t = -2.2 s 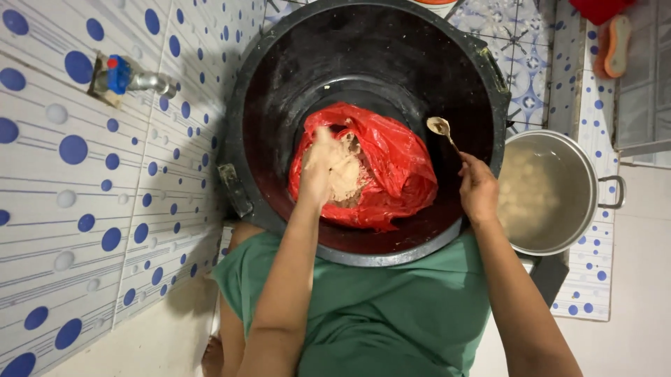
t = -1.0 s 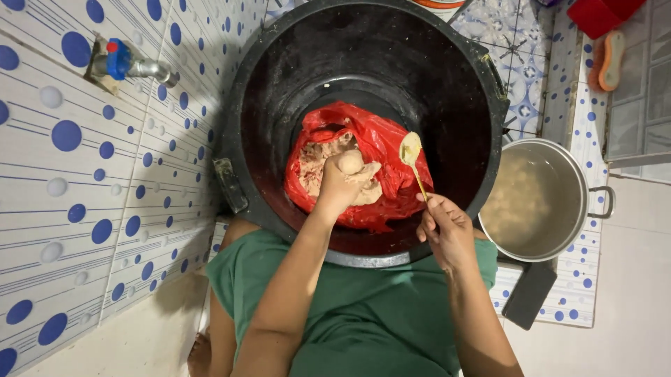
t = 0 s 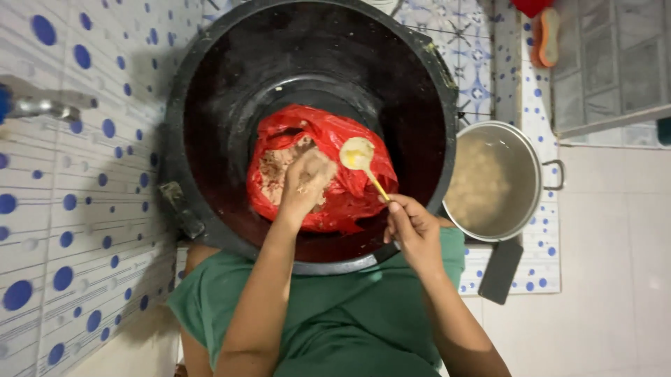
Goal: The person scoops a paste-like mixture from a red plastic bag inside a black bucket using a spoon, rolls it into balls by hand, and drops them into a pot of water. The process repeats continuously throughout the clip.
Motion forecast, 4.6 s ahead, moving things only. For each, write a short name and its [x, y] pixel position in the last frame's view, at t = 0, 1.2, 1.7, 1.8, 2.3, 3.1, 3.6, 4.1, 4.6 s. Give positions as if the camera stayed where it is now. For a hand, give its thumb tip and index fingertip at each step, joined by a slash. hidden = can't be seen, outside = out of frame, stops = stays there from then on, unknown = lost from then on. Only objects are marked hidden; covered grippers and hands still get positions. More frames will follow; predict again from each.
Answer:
small gold spoon: [366, 168] [349, 194] [488, 191] [481, 201] [455, 205] [475, 193] [490, 184] [396, 147] [383, 153]
beige paste ball: hidden [334, 180] [484, 180] [474, 191] hidden hidden hidden hidden hidden
left hand: [337, 166]/[326, 170] [331, 179]/[330, 181] [320, 190]/[322, 184] [321, 189]/[323, 184] [314, 179]/[305, 171] [308, 192]/[318, 181] [323, 186]/[314, 169] [304, 167]/[299, 160] [325, 179]/[307, 181]
right hand: [394, 204]/[383, 197] [376, 216]/[367, 213] [500, 216]/[493, 218] [494, 221]/[490, 220] [471, 221]/[469, 215] [495, 232]/[495, 233] [501, 208]/[497, 204] [416, 180]/[410, 175] [403, 180]/[398, 175]

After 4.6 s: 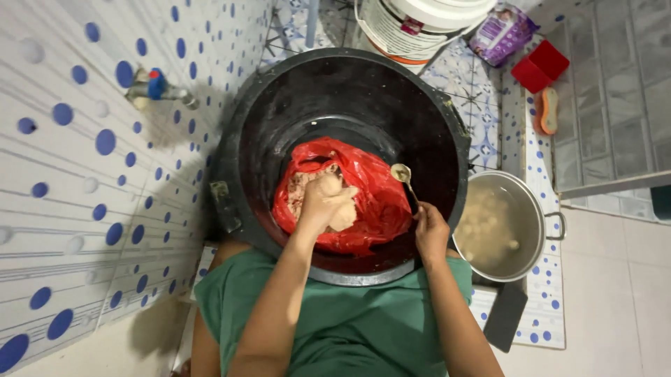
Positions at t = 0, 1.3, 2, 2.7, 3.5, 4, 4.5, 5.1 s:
small gold spoon: [406, 182] [406, 181] [406, 181] [406, 181] [380, 178] [373, 202] [475, 215] [474, 209]
beige paste ball: [329, 184] [345, 192] [348, 190] [347, 184] [351, 184] [357, 189] [469, 196] hidden
left hand: [358, 193]/[343, 193] [367, 197]/[362, 193] [371, 195]/[364, 190] [371, 192]/[362, 186] [371, 192]/[360, 184] [358, 201]/[357, 197] [353, 199]/[351, 203] [357, 198]/[346, 198]
right hand: [422, 208]/[418, 203] [422, 206]/[418, 202] [422, 207]/[417, 203] [421, 207]/[416, 203] [405, 208]/[401, 202] [393, 224]/[387, 221] [491, 240]/[483, 247] [487, 242]/[484, 237]

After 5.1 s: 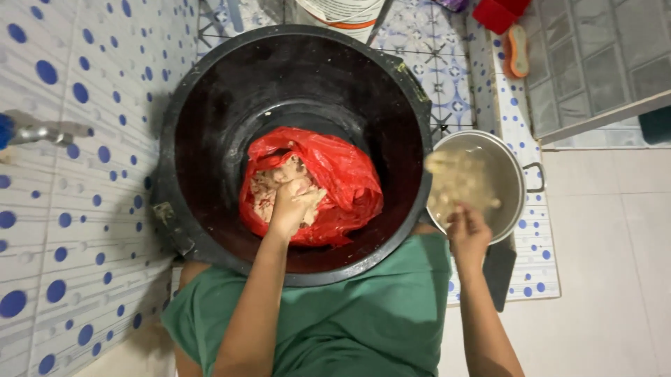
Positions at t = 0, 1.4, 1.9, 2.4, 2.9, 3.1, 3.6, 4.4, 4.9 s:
small gold spoon: [441, 178] hidden hidden [348, 171] [352, 168] stops
beige paste ball: hidden hidden hidden [282, 190] [292, 193] [294, 196] stops
left hand: [318, 189]/[306, 192] [263, 173]/[276, 182] [287, 177]/[299, 185] [305, 186]/[295, 188] [302, 187]/[303, 190] [322, 200]/[311, 195] [313, 196]/[308, 200] [320, 202]/[313, 193] [317, 199]/[312, 201]
right hand: [459, 211]/[455, 205] [333, 249]/[321, 239] [348, 229]/[333, 220] [375, 199]/[368, 190] [375, 192]/[370, 186] stops

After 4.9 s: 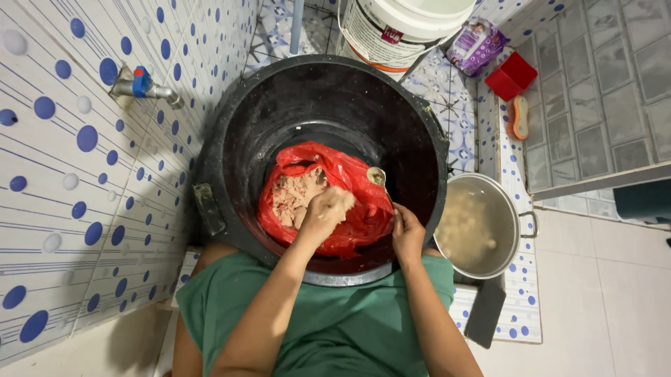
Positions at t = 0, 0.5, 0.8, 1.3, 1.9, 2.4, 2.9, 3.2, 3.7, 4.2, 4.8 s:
small gold spoon: [383, 185] [382, 184] [381, 185] [355, 190] [353, 217] [471, 219] [475, 209] [462, 217] [448, 238] [484, 238] [472, 229]
beige paste ball: [337, 199] [333, 201] [332, 199] [332, 200] [340, 204] [465, 203] hidden hidden hidden hidden hidden
left hand: [353, 203]/[348, 204] [353, 209]/[344, 213] [353, 197]/[349, 196] [352, 210]/[343, 199] [338, 214]/[333, 212] [326, 216]/[327, 210] [327, 213]/[321, 204] [333, 220]/[325, 206] [311, 215]/[316, 208] [334, 218]/[328, 207] [315, 192]/[311, 189]
right hand: [400, 210]/[395, 204] [399, 210]/[395, 204] [398, 212]/[394, 204] [384, 223]/[376, 213] [377, 238]/[368, 236] [480, 245]/[477, 243] [485, 237]/[482, 231] [475, 240]/[473, 236] [463, 256]/[459, 250] [493, 256]/[491, 255] [480, 257]/[478, 246]

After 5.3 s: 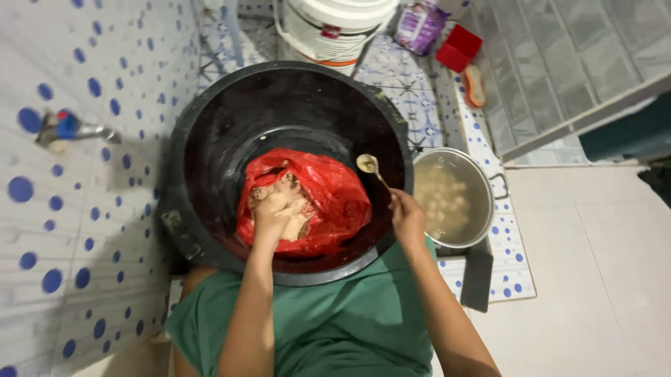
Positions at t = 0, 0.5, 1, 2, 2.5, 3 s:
small gold spoon: [375, 172] [351, 178] stops
left hand: [305, 202]/[293, 197] [296, 200]/[293, 192] [308, 202]/[302, 196] [314, 199]/[309, 188] [322, 201]/[313, 196] [324, 198]/[316, 192]
right hand: [395, 197]/[390, 191] [371, 197]/[367, 192] stops

